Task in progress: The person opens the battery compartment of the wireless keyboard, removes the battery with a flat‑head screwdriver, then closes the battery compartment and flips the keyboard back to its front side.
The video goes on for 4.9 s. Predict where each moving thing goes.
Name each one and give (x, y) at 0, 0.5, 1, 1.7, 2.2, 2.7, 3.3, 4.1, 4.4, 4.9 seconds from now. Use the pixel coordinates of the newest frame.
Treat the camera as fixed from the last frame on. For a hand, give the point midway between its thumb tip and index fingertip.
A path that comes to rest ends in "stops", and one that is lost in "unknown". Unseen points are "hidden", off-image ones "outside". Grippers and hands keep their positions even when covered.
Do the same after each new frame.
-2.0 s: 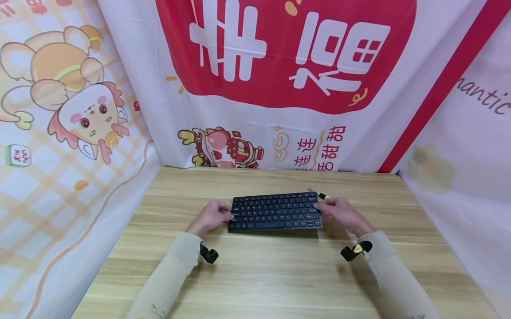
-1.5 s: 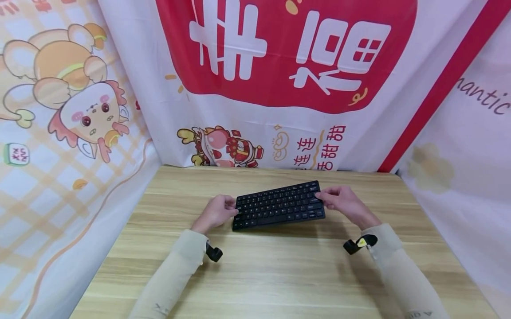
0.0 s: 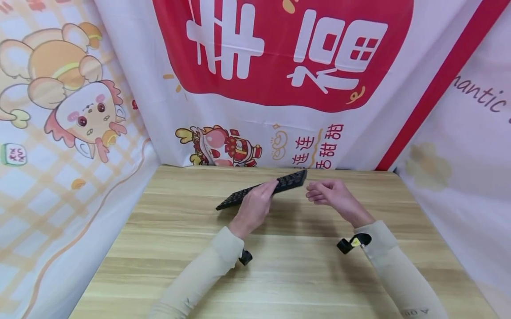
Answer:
black wireless keyboard: (263, 190) (258, 172) (253, 173) (255, 179) (265, 187) (269, 205) (269, 214) stops
small black battery cover: hidden hidden hidden hidden (301, 184) (299, 193) (297, 200) stops
left hand: (271, 187) (249, 162) (235, 161) (229, 167) (222, 175) (226, 206) (227, 217) (227, 220) (225, 212) (237, 198)
right hand: (305, 186) (297, 201) (286, 211) (283, 207) (302, 199) (304, 207) (304, 213) (304, 214) (306, 209) (301, 203)

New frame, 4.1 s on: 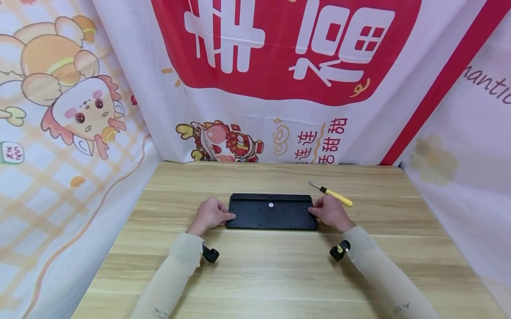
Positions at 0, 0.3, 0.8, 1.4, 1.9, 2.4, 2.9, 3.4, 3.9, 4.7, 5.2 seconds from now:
left hand: (228, 216) (226, 209) (239, 194) (245, 195) stops
right hand: (307, 210) (308, 205) (304, 200) (295, 198) stops

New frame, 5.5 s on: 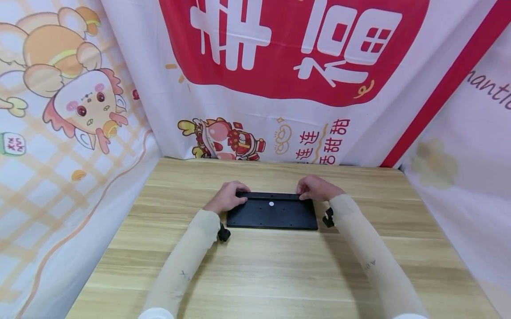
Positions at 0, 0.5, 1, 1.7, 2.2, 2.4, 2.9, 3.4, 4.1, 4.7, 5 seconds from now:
small black battery cover: (298, 196) (298, 196) (296, 189) (291, 187) stops
right hand: (295, 196) (297, 195) (294, 188) (288, 186) (287, 186) (289, 185) (310, 181) (332, 190) (330, 200) (334, 195) (337, 193)

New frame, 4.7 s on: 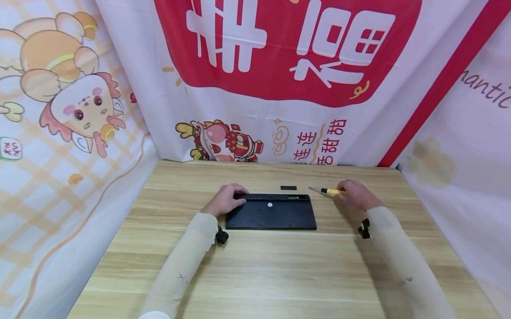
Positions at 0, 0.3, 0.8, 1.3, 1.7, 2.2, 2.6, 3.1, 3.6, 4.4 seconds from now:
yellow-handled flat-head screwdriver: (332, 191) (334, 188) (328, 187) (321, 187) (316, 186) (308, 183) (305, 181) (309, 185) (313, 184) (316, 187)
right hand: (332, 195) (335, 192) (331, 190) (323, 189) (318, 188) (311, 184) (303, 180) (308, 183) (312, 183) (319, 186)

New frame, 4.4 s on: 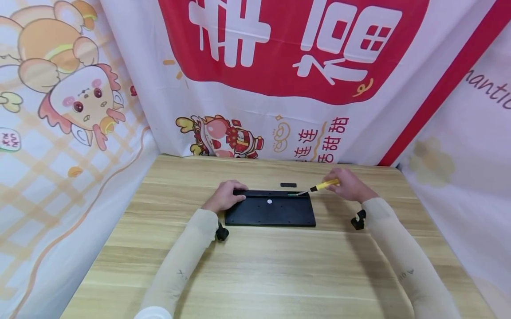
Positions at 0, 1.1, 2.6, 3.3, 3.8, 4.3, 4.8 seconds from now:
yellow-handled flat-head screwdriver: (321, 186) (324, 191) (325, 192) (318, 190) (332, 187) stops
right hand: (320, 184) (323, 190) (323, 191) (315, 189) (328, 188) stops

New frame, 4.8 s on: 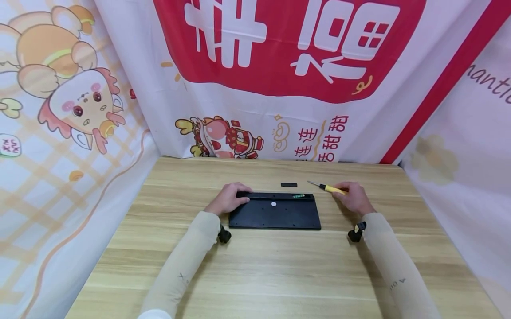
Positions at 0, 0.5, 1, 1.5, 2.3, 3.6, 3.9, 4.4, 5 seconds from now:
green battery: (299, 196) (299, 196) (299, 196) (299, 196) (299, 196) (305, 187) stops
right hand: (328, 190) (328, 192) (324, 186) (305, 189) (297, 198) (306, 187) stops

